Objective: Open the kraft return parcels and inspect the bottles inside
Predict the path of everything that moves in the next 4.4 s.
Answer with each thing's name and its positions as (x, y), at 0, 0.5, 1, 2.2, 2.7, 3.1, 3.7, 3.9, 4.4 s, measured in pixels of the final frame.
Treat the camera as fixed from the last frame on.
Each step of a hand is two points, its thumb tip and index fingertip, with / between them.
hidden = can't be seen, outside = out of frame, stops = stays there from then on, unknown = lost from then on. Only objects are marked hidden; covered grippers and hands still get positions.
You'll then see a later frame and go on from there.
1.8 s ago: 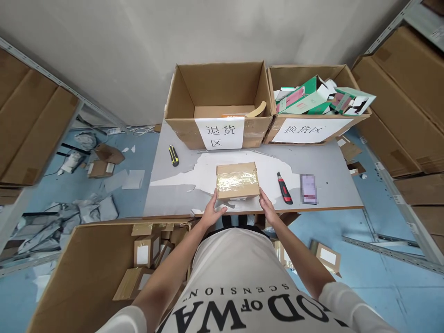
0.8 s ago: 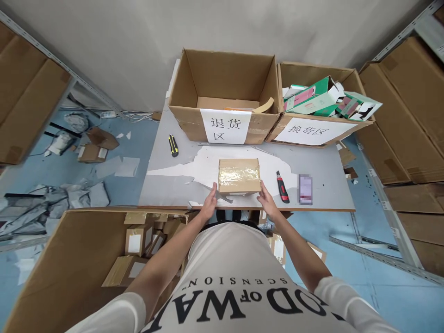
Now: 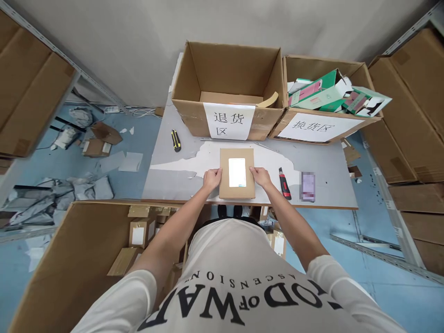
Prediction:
left hand: (221, 170)/(221, 180) (220, 167)/(220, 175) (213, 146)/(225, 152) (214, 190)/(212, 184) (218, 187)/(217, 184) (214, 176)/(215, 176) (208, 174)/(211, 180) (212, 186)/(212, 180) (216, 183)/(216, 181)
right hand: (250, 169)/(249, 177) (253, 172)/(249, 175) (253, 202)/(254, 195) (257, 181)/(259, 172) (254, 190)/(253, 182) (259, 178)/(255, 183) (262, 175)/(256, 176) (258, 187)/(259, 178) (256, 185)/(254, 184)

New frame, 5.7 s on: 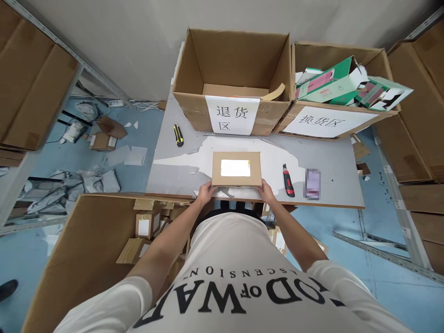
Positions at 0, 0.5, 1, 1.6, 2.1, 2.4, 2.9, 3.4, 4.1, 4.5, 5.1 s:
red and black utility knife: (288, 181) (288, 181) (288, 181) (288, 181) (288, 181) (288, 181) (288, 181) (288, 181) (288, 181) (288, 179) (258, 152)
left hand: (219, 186)/(219, 182) (216, 169)/(214, 174) (215, 163)/(214, 169) (218, 181)/(217, 177) (215, 169)/(215, 172) (220, 169)/(219, 167) (215, 181)/(214, 175) (218, 178)/(219, 175) (225, 175)/(220, 170) (222, 175)/(211, 164) (234, 190)/(234, 174)
right hand: (256, 187)/(255, 179) (261, 174)/(260, 178) (260, 167)/(259, 172) (255, 184)/(256, 174) (261, 172)/(260, 175) (259, 168)/(259, 175) (260, 185)/(261, 177) (259, 182)/(260, 178) (261, 171)/(261, 177) (280, 184)/(288, 179) (261, 161)/(261, 146)

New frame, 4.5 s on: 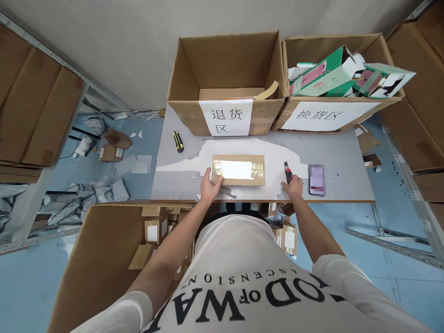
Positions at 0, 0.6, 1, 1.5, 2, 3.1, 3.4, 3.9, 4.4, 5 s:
red and black utility knife: (289, 177) (253, 152) (225, 170) (228, 172) (278, 172) (280, 177) (282, 172) (282, 172) (282, 172) (282, 178)
left hand: (222, 178)/(210, 167) (235, 192)/(233, 176) (236, 192)/(234, 176) (235, 193)/(234, 176) (237, 193)/(235, 176) (236, 197)/(234, 177) (236, 198)/(234, 177) (238, 199)/(235, 176) (236, 195)/(232, 175) (249, 187)/(243, 163)
right hand: (283, 182)/(290, 177) (259, 161)/(258, 146) (241, 169)/(224, 167) (249, 171)/(230, 168) (299, 174)/(277, 168) (280, 173)/(286, 162) (233, 171)/(230, 155) (232, 158)/(229, 156) (236, 167)/(233, 152) (278, 186)/(288, 176)

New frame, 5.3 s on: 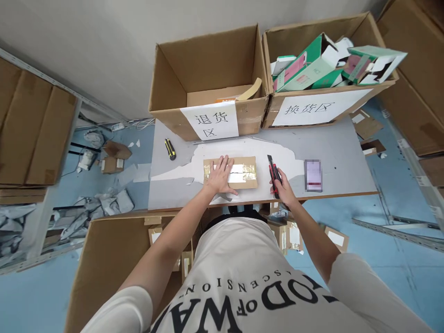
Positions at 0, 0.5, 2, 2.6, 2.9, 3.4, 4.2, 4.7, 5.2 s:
red and black utility knife: (274, 176) (270, 184) (296, 195) (262, 194) (262, 184) (245, 148) (259, 203) (256, 196) (245, 156)
left hand: (238, 194)/(232, 160) (238, 191)/(232, 160) (237, 192)/(233, 161) (206, 164)/(208, 159) (206, 170)/(206, 165) (218, 196)/(217, 196) (214, 151)/(211, 144) (216, 149)/(217, 149) (204, 180)/(204, 179)
right hand: (275, 179)/(276, 169) (270, 187)/(269, 174) (295, 198)/(296, 182) (262, 193)/(261, 190) (265, 181)/(265, 180) (246, 142)/(249, 145) (263, 203)/(262, 198) (259, 191)/(259, 188) (251, 150)/(251, 148)

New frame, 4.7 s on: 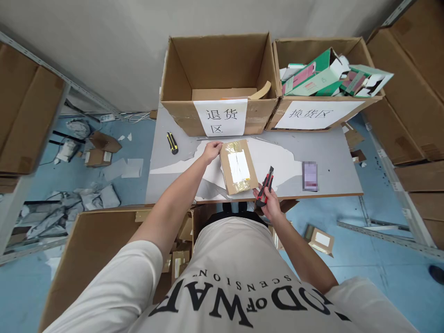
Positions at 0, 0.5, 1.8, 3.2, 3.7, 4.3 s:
red and black utility knife: (265, 189) (259, 149) (271, 175) (282, 179) (279, 182) (274, 186)
left hand: (223, 145)/(224, 145) (211, 174)/(210, 174) (235, 184)/(230, 156) (236, 182)/(231, 161) (234, 196)/(231, 176) (235, 201)/(232, 178)
right hand: (265, 187)/(264, 184) (260, 147)/(259, 145) (272, 179)/(267, 166) (281, 188)/(286, 176) (269, 172)/(275, 161) (236, 148)/(242, 147)

